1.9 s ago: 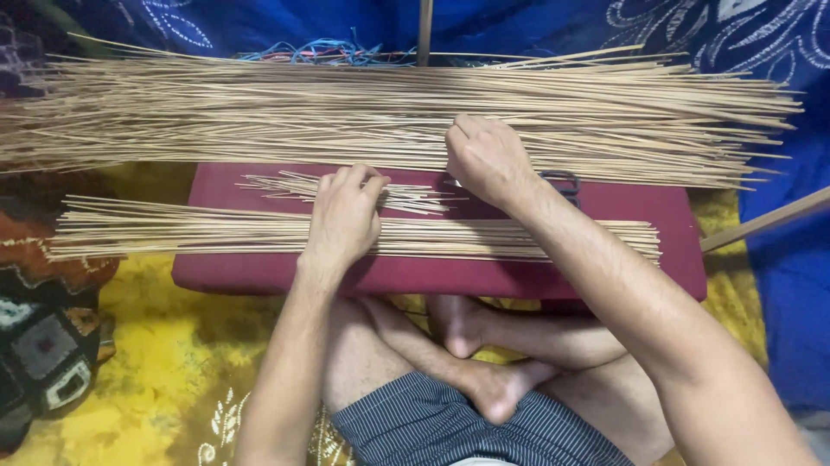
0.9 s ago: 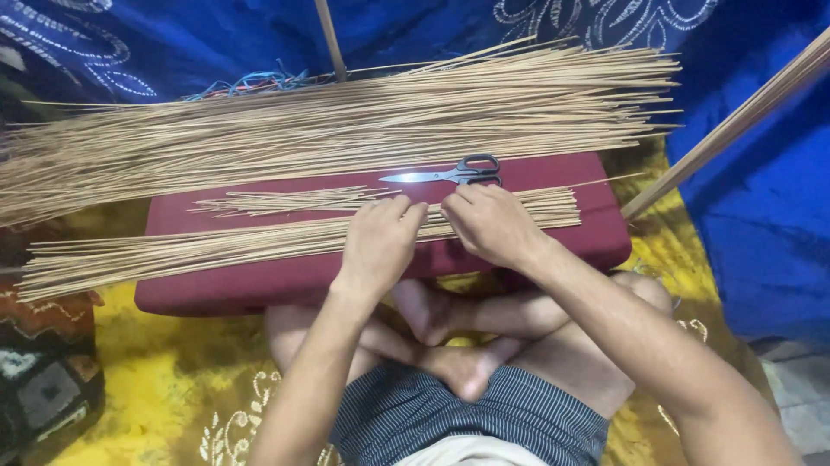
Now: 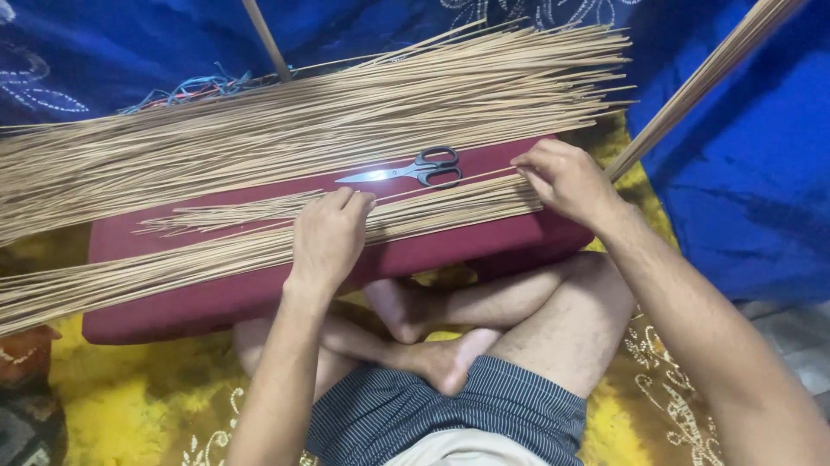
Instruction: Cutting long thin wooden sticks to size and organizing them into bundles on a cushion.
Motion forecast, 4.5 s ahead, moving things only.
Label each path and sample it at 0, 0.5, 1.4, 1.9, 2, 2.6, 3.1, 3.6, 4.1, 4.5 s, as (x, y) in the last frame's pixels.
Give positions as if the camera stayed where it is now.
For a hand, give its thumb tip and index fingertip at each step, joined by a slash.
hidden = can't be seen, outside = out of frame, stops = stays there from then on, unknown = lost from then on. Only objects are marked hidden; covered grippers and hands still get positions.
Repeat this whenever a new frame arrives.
long thin wooden stick: (246, 229) (257, 230) (250, 235) (254, 237) (254, 237) (269, 246) (291, 240) (343, 232) (358, 227) (377, 228)
left hand: (371, 201)/(371, 203) (377, 219)/(384, 204) (369, 219)/(379, 215) (366, 219)/(377, 221) (365, 220)/(377, 223) (389, 234)/(396, 237) (367, 230)/(374, 220) (401, 236)/(400, 240) (360, 227)/(354, 228) (365, 228)/(358, 226)
right hand: (524, 174)/(520, 169) (529, 188)/(528, 182) (548, 166)/(552, 147) (540, 173)/(552, 149) (541, 173)/(554, 150) (483, 203)/(477, 169) (493, 224)/(483, 221) (442, 246)/(436, 238) (439, 256)/(434, 250) (463, 241)/(450, 240)

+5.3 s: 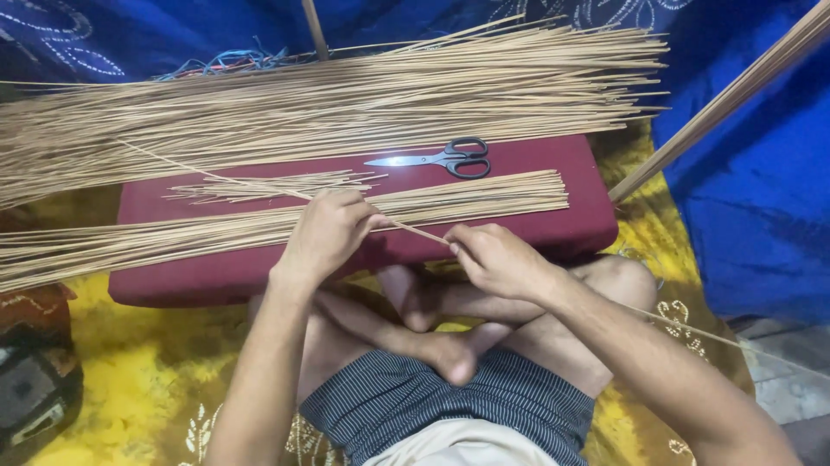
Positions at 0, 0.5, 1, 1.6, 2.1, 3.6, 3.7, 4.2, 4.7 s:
black-handled scissors: (438, 159) (438, 159) (438, 159) (434, 161) (441, 158) (339, 200) (340, 199) (381, 159) (441, 163)
long thin wooden stick: (447, 242) (457, 243) (460, 256) (401, 255) (385, 252) (383, 255) (383, 255) (456, 305) (460, 306)
left hand: (380, 217)/(375, 220) (407, 223)/(401, 196) (348, 186)/(349, 160) (327, 207)/(334, 193) (331, 215)/(340, 199) (336, 219)/(345, 201) (335, 218)/(344, 201) (330, 216)/(339, 201) (327, 216)/(335, 202)
right hand: (456, 249)/(452, 252) (444, 235)/(435, 245) (445, 243)/(431, 255) (456, 172)/(456, 166) (474, 177)/(474, 160) (366, 191)/(377, 180) (364, 195)/(375, 181) (406, 171)/(413, 147) (477, 172)/(474, 163)

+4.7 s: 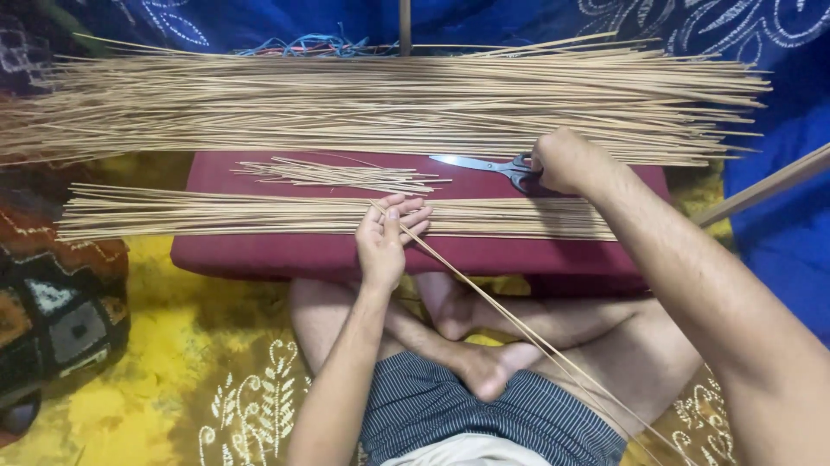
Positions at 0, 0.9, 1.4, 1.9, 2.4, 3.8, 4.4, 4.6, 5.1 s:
long thin wooden stick: (512, 320) (565, 261) (506, 233) (410, 219) (407, 219) (379, 213) hidden hidden hidden
left hand: (390, 209)/(399, 195) (401, 221)/(399, 191) (341, 215)/(340, 193) (370, 216)/(372, 199) (464, 251)/(462, 237) (443, 202)/(441, 194) (443, 207)/(437, 204) (439, 206)/(436, 203) (433, 206)/(432, 205)
right hand: (544, 183)/(542, 174) (493, 248)/(479, 251) (545, 245)/(531, 245) (573, 233)/(564, 234) (594, 232)/(586, 232) (634, 212)/(638, 202) (648, 208)/(650, 199) (645, 233)/(644, 218) (637, 211)/(631, 202)

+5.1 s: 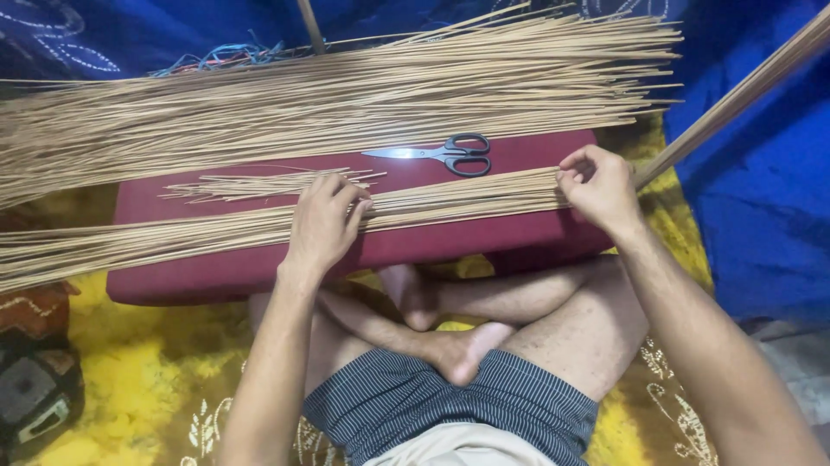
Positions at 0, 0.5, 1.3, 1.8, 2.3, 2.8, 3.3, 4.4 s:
long thin wooden stick: hidden hidden (345, 150) (341, 147) (300, 200) (265, 214) (275, 210) (286, 202)
left hand: (366, 204)/(365, 203) (298, 178)/(296, 176) (325, 144)/(325, 143) (308, 146)/(311, 145) (387, 182)/(394, 181) (389, 204)/(392, 200) (417, 190)/(419, 191) (420, 195)/(416, 193)
right hand: (569, 179)/(563, 172) (419, 161)/(419, 156) (411, 159)/(415, 150) (423, 147)/(416, 141) (432, 181)/(432, 176) (481, 191)/(481, 185) (563, 178)/(558, 172) (565, 189)/(562, 180)

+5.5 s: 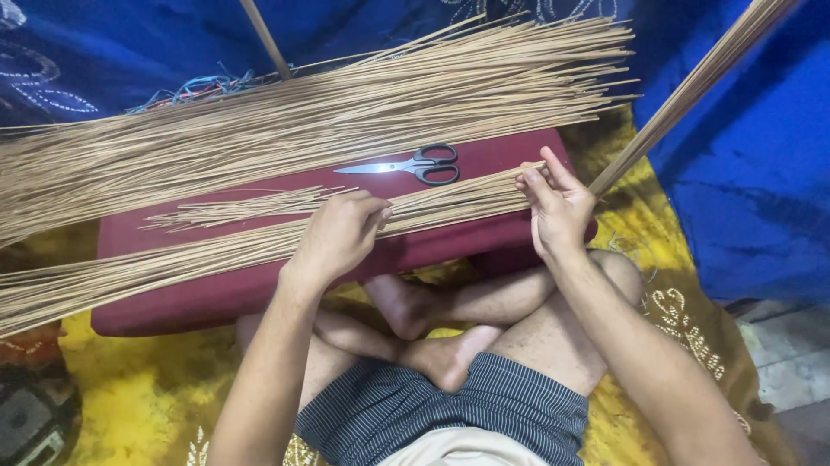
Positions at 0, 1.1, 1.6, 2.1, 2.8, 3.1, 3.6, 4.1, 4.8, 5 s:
long thin wooden stick: (259, 230) (272, 237) (329, 230) (364, 231) (414, 242) (416, 243) (421, 247) (387, 249) (373, 250) (376, 251)
left hand: (378, 216)/(390, 214) (402, 228)/(407, 228) (403, 231)/(393, 234) (352, 232)/(339, 231) (340, 226)/(330, 228) (380, 233)/(370, 233) (327, 207)/(312, 185) (327, 214)/(325, 198) (332, 224)/(331, 208) (334, 222)/(333, 207)
right hand: (530, 174)/(548, 149) (460, 225)/(455, 225) (441, 240)/(435, 237) (465, 246)/(457, 244) (458, 254)/(451, 259) (411, 249)/(398, 248) (426, 249)/(407, 250) (426, 203)/(417, 188) (446, 180)/(455, 170) (428, 194)/(436, 170)

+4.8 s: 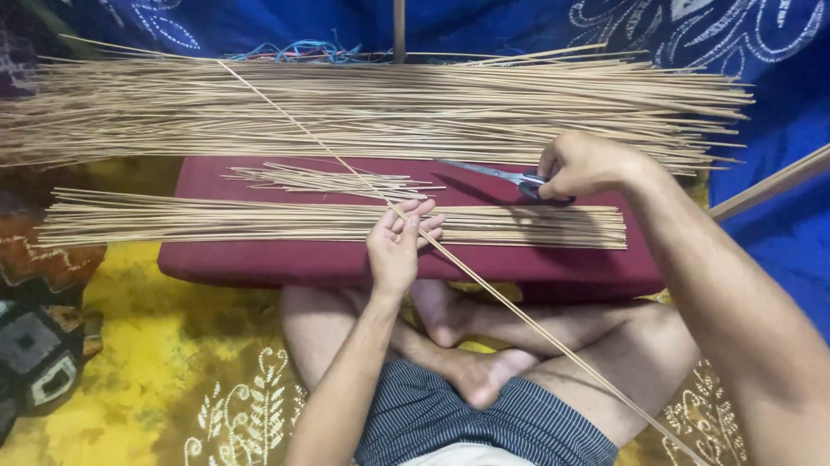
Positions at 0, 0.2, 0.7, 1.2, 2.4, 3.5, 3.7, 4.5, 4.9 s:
black-handled scissors: (516, 179) (503, 180) (448, 193) (435, 193) (437, 193) (490, 162) stops
long thin wooden stick: (447, 254) (450, 255) (450, 256) (449, 256) (531, 330) (538, 272) (541, 250) (500, 227) (432, 230)
left hand: (413, 218)/(415, 202) (416, 216)/(417, 200) (418, 219)/(422, 203) (417, 221)/(422, 202) (421, 220)/(427, 202) (340, 179)/(336, 164) (281, 177)/(275, 161) (408, 225)/(406, 224) (482, 238)/(485, 234)
right hand: (543, 202)/(550, 192) (531, 214)/(539, 189) (474, 208)/(495, 191) (455, 217)/(481, 187) (461, 200)/(471, 180) (479, 242)/(475, 262) (511, 240)/(504, 256) (553, 236)/(540, 237) (502, 247)/(499, 245)

